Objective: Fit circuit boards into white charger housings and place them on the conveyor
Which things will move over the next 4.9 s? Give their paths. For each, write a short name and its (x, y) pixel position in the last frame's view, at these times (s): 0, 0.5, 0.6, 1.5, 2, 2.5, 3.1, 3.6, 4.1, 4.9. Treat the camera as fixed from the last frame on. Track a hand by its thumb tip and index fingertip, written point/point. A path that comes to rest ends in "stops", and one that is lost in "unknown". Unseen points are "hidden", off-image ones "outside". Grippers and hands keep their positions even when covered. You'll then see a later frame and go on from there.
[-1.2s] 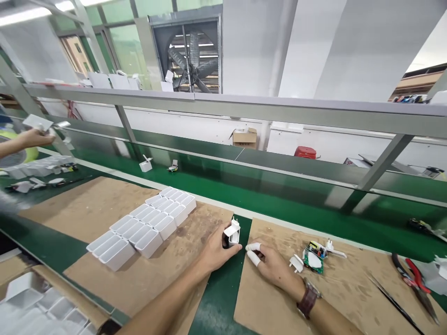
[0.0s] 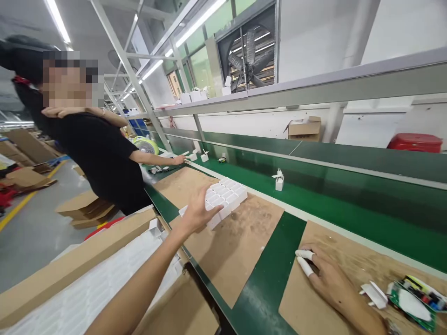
row of white charger housings: (186, 212) (185, 203) (203, 201) (255, 200) (250, 193) stops
white charger housing: hidden hidden hidden hidden hidden hidden (292, 219) (295, 230) stops
circuit board with plug cap: (409, 302) (409, 302) (409, 302) (409, 302) (409, 302) (409, 302) (402, 289) (399, 275) (334, 257) (327, 249)
left hand: (221, 206)/(213, 185) (193, 209)/(183, 189) (209, 208)/(201, 187) (259, 209)/(258, 201) (224, 207)/(215, 189) (254, 213)/(255, 200) (296, 223)/(288, 226) (300, 249)/(303, 219) (302, 252)/(301, 216) (300, 251)/(299, 213)
right hand: (302, 260)/(294, 257) (303, 260)/(294, 255) (303, 260)/(294, 255) (304, 257)/(295, 258) (303, 259)/(295, 258) (320, 257)/(310, 253) (402, 277)/(397, 268) (388, 250)/(391, 262) (346, 244)/(338, 231) (337, 266)/(324, 236)

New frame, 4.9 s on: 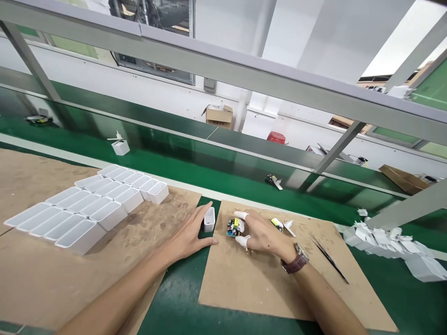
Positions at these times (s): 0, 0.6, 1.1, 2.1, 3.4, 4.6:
circuit board with plug cap: (235, 227) (229, 220) (220, 222) (220, 223) (221, 223) hidden
left hand: (215, 238)/(213, 202) (211, 229)/(211, 202) (212, 231)/(213, 205) (210, 232)/(216, 207) (212, 231)/(217, 208) (214, 240)/(209, 206)
right hand: (241, 238)/(233, 217) (234, 231)/(230, 206) (233, 233)/(226, 211) (233, 233)/(226, 209) (235, 233)/(224, 210) (227, 194)/(230, 185)

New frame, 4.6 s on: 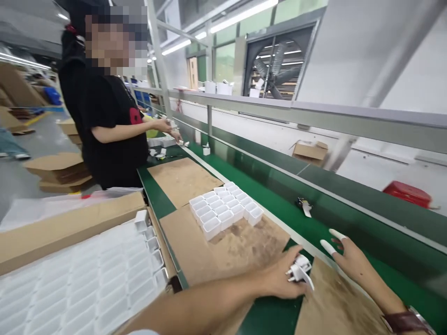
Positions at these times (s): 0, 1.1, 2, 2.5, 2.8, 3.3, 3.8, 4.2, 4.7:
white charger housing: (300, 267) (305, 258) (304, 255) (303, 264) (299, 263) (301, 257) (304, 263) (305, 264) (309, 262)
circuit board with plug cap: (302, 204) (368, 283) (380, 318) stops
circuit board with plug cap: hidden hidden (417, 286) (394, 312) stops
left hand: (308, 295)/(305, 247) (310, 270)/(309, 241) (306, 252)/(297, 231) (301, 248)/(289, 222) (296, 254)/(292, 222) (305, 252)/(297, 226) (299, 253)/(294, 218) (303, 248)/(303, 233) (308, 258)/(306, 231)
right hand: (327, 243)/(330, 232) (379, 279)/(371, 270) (403, 282)/(403, 274) (332, 287)/(324, 263) (309, 277)/(301, 257) (309, 274)/(301, 260) (312, 276)/(301, 257) (310, 277)/(298, 258) (318, 274)/(310, 264)

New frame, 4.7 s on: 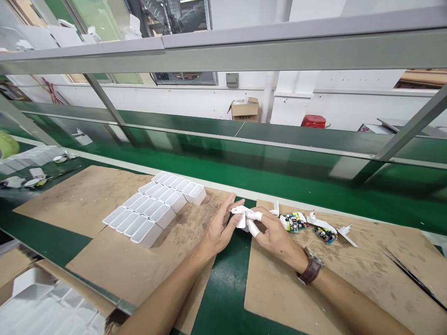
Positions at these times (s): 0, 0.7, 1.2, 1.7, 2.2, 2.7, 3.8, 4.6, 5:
white charger housing: (242, 219) (236, 220) (233, 224) (237, 224) (243, 222) (248, 223) stops
left hand: (240, 217)/(235, 194) (229, 233)/(227, 193) (234, 212)/(230, 192) (232, 206)/(229, 193) (243, 222)/(232, 195) (253, 232)/(250, 208) (250, 230)/(253, 212) (248, 231)/(252, 214) (249, 230)/(249, 210)
right hand: (250, 224)/(242, 220) (249, 228)/(241, 221) (244, 234)/(234, 223) (244, 233)/(237, 226) (246, 224)/(241, 214) (252, 219)/(245, 219) (249, 223)/(244, 218) (247, 231)/(244, 218) (249, 229)/(244, 221)

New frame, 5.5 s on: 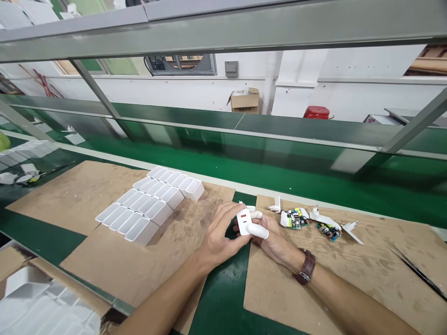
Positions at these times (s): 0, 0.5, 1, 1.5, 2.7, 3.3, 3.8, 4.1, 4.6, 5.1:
white charger housing: (244, 221) (246, 224) (244, 223) (245, 222) (232, 199) (256, 227) (257, 238) (259, 242) (263, 241) (264, 241)
black tweezers: (419, 273) (419, 273) (419, 273) (419, 273) (419, 273) (414, 255) (325, 252) (298, 256) (309, 265) (306, 262)
left hand: (248, 228)/(247, 208) (249, 230)/(251, 213) (246, 230)/(250, 214) (251, 230)/(249, 208) (245, 208)/(235, 188) (263, 239)/(259, 215) (261, 251)/(263, 227) (265, 257)/(264, 231) (269, 255)/(265, 229) (270, 254)/(267, 230)
right hand: (247, 227)/(242, 217) (247, 229)/(244, 214) (246, 230)/(244, 213) (247, 227)/(240, 219) (250, 251)/(245, 235) (432, 286)/(414, 277) (321, 256)/(311, 256) (289, 259)/(279, 255) (291, 260)/(281, 252) (288, 259)/(279, 247)

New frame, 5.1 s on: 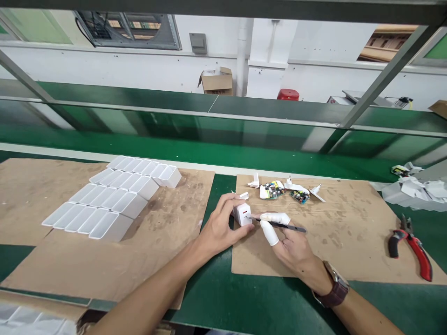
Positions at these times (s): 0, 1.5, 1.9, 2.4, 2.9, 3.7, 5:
white charger housing: (243, 215) (241, 212) (238, 212) (219, 208) (212, 208) (228, 201) (226, 215)
black tweezers: (279, 224) (339, 220) (338, 224) stops
left hand: (250, 226)/(245, 205) (247, 221)/(242, 203) (245, 223)/(240, 198) (210, 194)/(210, 182) (189, 187)/(206, 179) (229, 208)/(229, 188) (233, 220)/(237, 198)
right hand: (265, 225)/(256, 217) (345, 220)/(332, 211) (283, 221)/(272, 211) (221, 210)/(218, 198) (224, 217)/(210, 211) (232, 197)/(226, 195) (245, 209)/(231, 202)

